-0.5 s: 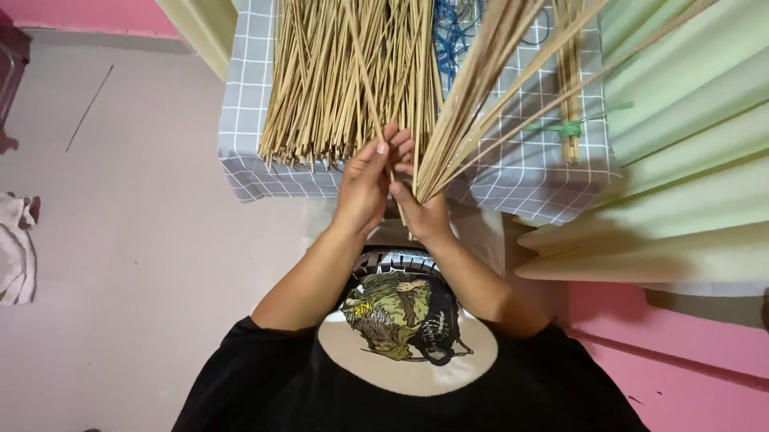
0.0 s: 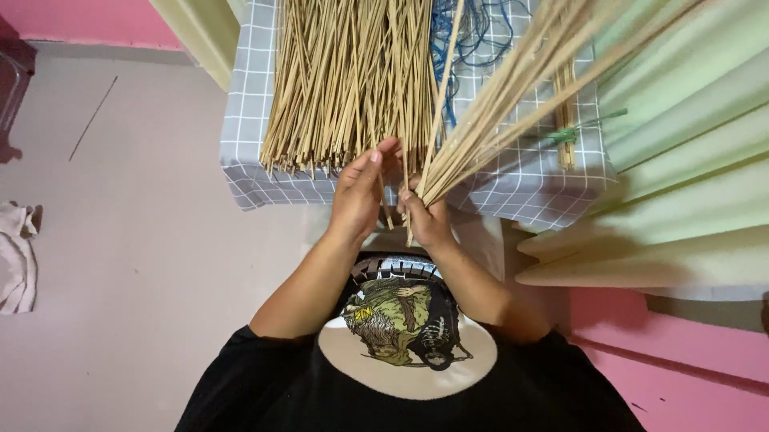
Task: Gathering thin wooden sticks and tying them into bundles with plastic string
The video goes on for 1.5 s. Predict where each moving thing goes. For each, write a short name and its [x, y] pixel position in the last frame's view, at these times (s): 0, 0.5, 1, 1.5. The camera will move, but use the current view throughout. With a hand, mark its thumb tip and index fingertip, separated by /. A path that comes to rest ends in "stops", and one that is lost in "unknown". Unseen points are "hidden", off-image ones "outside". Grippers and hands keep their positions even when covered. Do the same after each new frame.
bunch of thin wooden sticks: [493, 108] [414, 94] [390, 110] [326, 107]
left hand: [376, 156]/[391, 140] [387, 163]/[392, 143] [401, 193]/[402, 167] [388, 170]/[383, 188]
right hand: [405, 190]/[405, 188] [383, 203]/[382, 217] [364, 238]/[372, 243] [361, 243]/[373, 250]

